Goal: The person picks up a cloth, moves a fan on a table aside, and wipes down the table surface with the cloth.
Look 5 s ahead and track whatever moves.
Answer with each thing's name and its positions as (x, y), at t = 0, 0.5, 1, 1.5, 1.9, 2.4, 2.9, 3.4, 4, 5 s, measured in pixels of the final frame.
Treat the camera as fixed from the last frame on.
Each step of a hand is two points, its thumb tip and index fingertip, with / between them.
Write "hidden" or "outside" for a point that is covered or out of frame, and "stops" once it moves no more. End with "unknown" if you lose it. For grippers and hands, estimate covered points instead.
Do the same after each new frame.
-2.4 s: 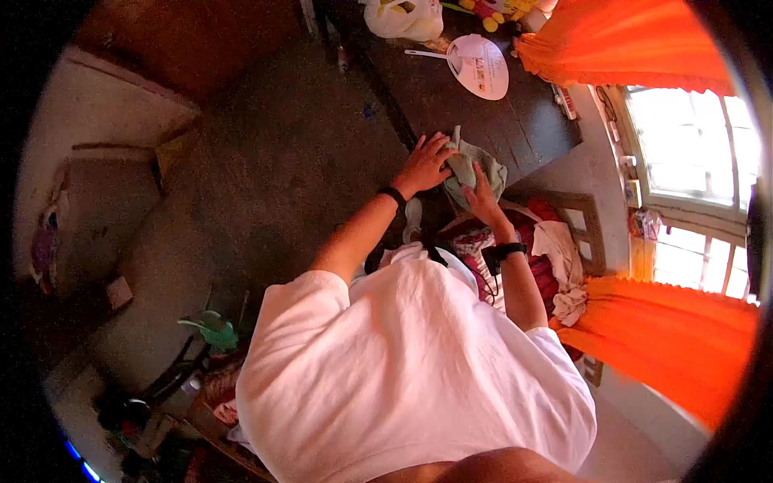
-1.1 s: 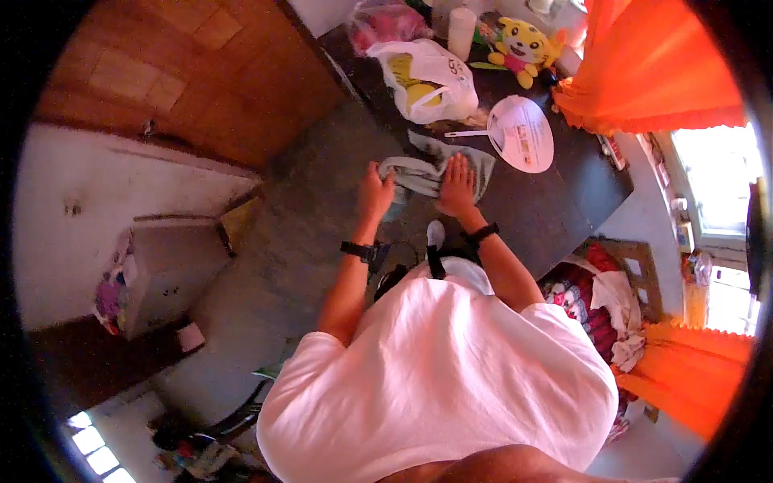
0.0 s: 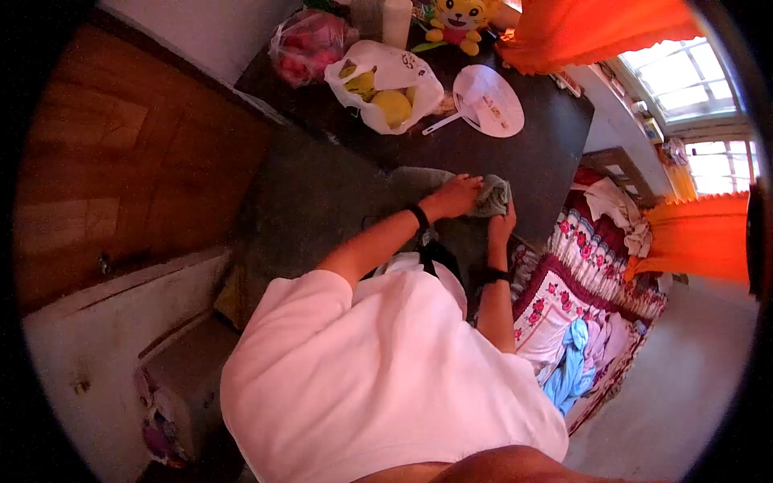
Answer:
grey-green cloth: (483, 196) (426, 175) (508, 209) (485, 197) (466, 172) (498, 206) (475, 181) (444, 166) (436, 175) (315, 116)
left hand: (476, 200)/(480, 192) (393, 208)/(394, 203) (478, 230)/(485, 215) (429, 190)/(438, 176) (403, 188)/(420, 165) (475, 220)/(489, 196) (452, 205)/(460, 185) (417, 184)/(421, 167) (404, 185)/(420, 171) (302, 131)/(310, 112)
right hand: (496, 205)/(497, 192) (445, 173)/(443, 158) (531, 226)/(534, 210) (483, 220)/(490, 199) (431, 194)/(446, 169) (496, 234)/(515, 216) (456, 206)/(473, 178) (447, 207)/(444, 179) (437, 208)/(440, 183) (320, 142)/(331, 125)

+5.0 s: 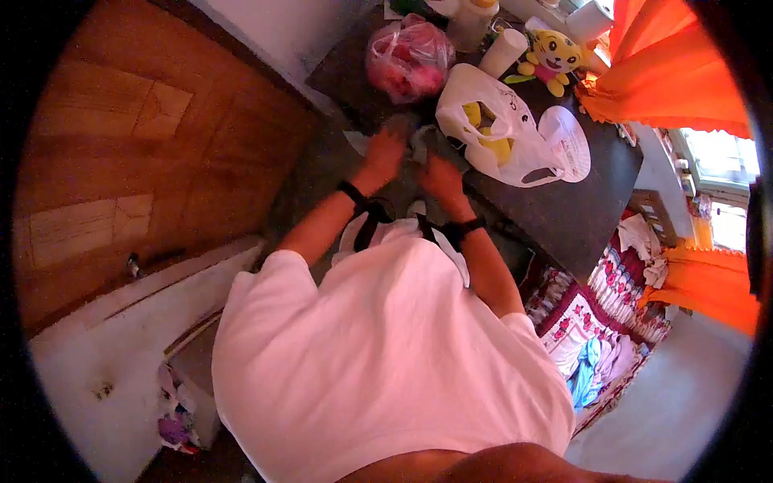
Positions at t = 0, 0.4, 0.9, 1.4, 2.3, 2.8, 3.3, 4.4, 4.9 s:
grey-green cloth: (411, 139) (441, 155) (365, 107) (334, 78) (341, 72) (350, 63) (344, 72) (342, 66) (340, 92)
left hand: (395, 152)/(405, 133) (415, 159)/(426, 152) (338, 115)/(352, 103) (317, 82)/(330, 70) (325, 89)/(336, 64) (343, 56)/(351, 34) (328, 81)/(332, 59) (343, 60)/(349, 37) (318, 105)/(334, 82)
right hand: (416, 168)/(426, 150) (421, 175)/(442, 151) (349, 127)/(364, 110) (328, 99)/(337, 96) (330, 104)/(340, 98) (331, 88)/(344, 78) (332, 97)/(341, 85) (326, 89)/(341, 87) (334, 119)/(344, 112)

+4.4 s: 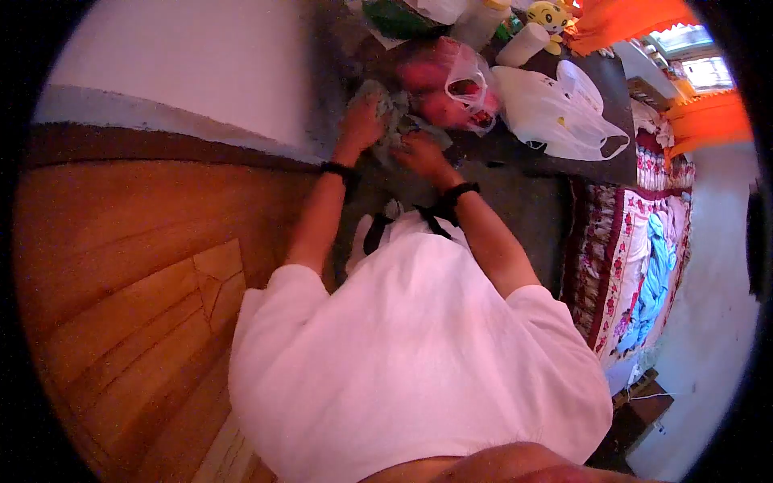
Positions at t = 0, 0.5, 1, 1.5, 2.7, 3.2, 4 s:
grey-green cloth: (391, 121) (404, 148) (483, 174) (586, 185) (611, 164) (619, 160) (617, 177)
left hand: (386, 114)/(376, 87) (392, 172)/(395, 141) (467, 188)/(488, 163) (552, 197)/(567, 184) (611, 188)/(617, 165) (620, 191)/(625, 159) (615, 195)/(612, 172)
right hand: (394, 153)/(402, 142) (413, 176)/(415, 165) (520, 192)/(517, 198) (602, 202)/(600, 197) (621, 169)/(625, 158) (626, 169)/(627, 156) (627, 199)/(624, 186)

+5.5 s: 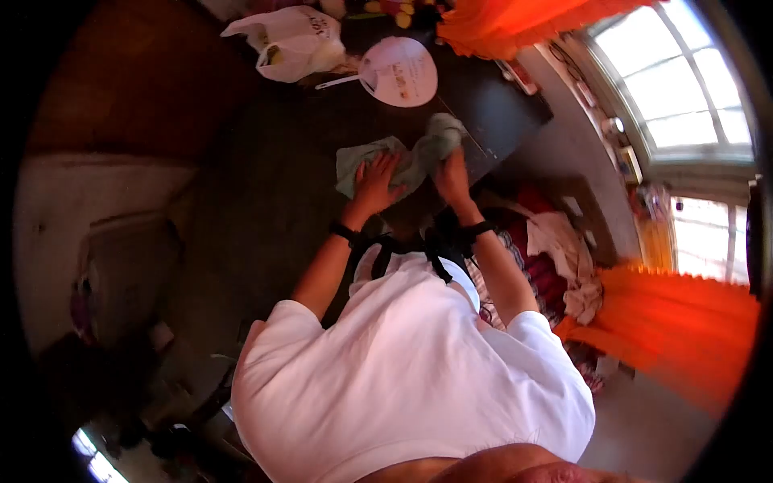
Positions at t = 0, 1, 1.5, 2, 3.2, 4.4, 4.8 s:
grey-green cloth: (405, 161) (437, 159) (390, 178) (478, 127) (411, 183) (457, 128) (434, 136)
left hand: (404, 188)/(398, 156) (431, 187)/(428, 163) (389, 199)/(383, 188) (483, 154)/(476, 137) (412, 188)/(400, 182) (456, 128)/(455, 117) (426, 156)/(420, 138)
right hand: (437, 161)/(440, 145) (452, 172)/(459, 147) (419, 196)/(409, 169) (500, 140)/(495, 115) (435, 195)/(413, 162) (466, 157)/(464, 132) (450, 166)/(447, 142)

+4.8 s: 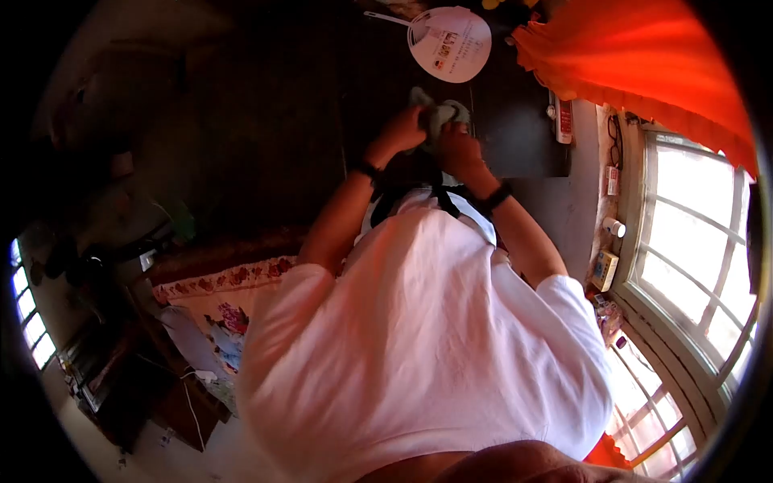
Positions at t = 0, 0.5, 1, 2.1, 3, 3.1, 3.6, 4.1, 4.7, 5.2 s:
grey-green cloth: (441, 117) (378, 120) (511, 132) (458, 139) (474, 149) (472, 140) (499, 165) (475, 164) (505, 174) (457, 173)
left hand: (422, 130)/(427, 111) (383, 155)/(374, 123) (491, 150)/(506, 129) (436, 148)/(415, 143) (430, 155)/(432, 137) (430, 138)/(433, 121) (480, 186)/(502, 166) (448, 176)/(471, 146) (480, 179)/(503, 169) (420, 178)/(444, 171)
right hand: (437, 153)/(450, 130) (405, 154)/(404, 126) (519, 165)/(538, 136) (474, 143)/(476, 125) (511, 153)/(519, 137) (514, 148)/(521, 135) (508, 194)/(515, 190) (479, 186)/(476, 186) (502, 191)/(499, 188) (462, 200)/(466, 196)

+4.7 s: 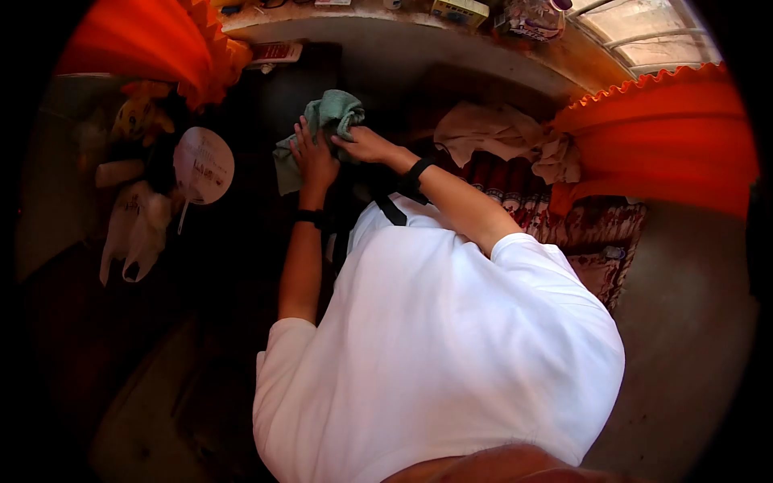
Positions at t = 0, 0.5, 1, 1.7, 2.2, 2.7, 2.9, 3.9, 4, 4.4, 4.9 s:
grey-green cloth: (321, 129) (311, 184) (282, 205) (292, 208) (303, 175) (455, 115) (476, 98) (478, 84) (486, 86) (468, 81) (425, 100)
left hand: (329, 154)/(318, 128) (317, 218)/(312, 193) (285, 255)/(274, 235) (317, 267)/(302, 246) (334, 215)/(332, 192) (423, 136)/(446, 124) (434, 106)/(456, 88) (459, 94)/(456, 76) (465, 95)/(466, 77) (443, 86)/(448, 66) (427, 87)/(425, 95)
right hand: (332, 140)/(335, 139) (332, 189)/(334, 181) (325, 209)/(304, 203) (319, 214)/(296, 192) (327, 176)/(302, 163) (467, 105)/(462, 90) (515, 104)/(519, 93) (496, 101)/(497, 83) (507, 106)/(508, 87) (488, 101)/(490, 85) (453, 89)/(452, 76)

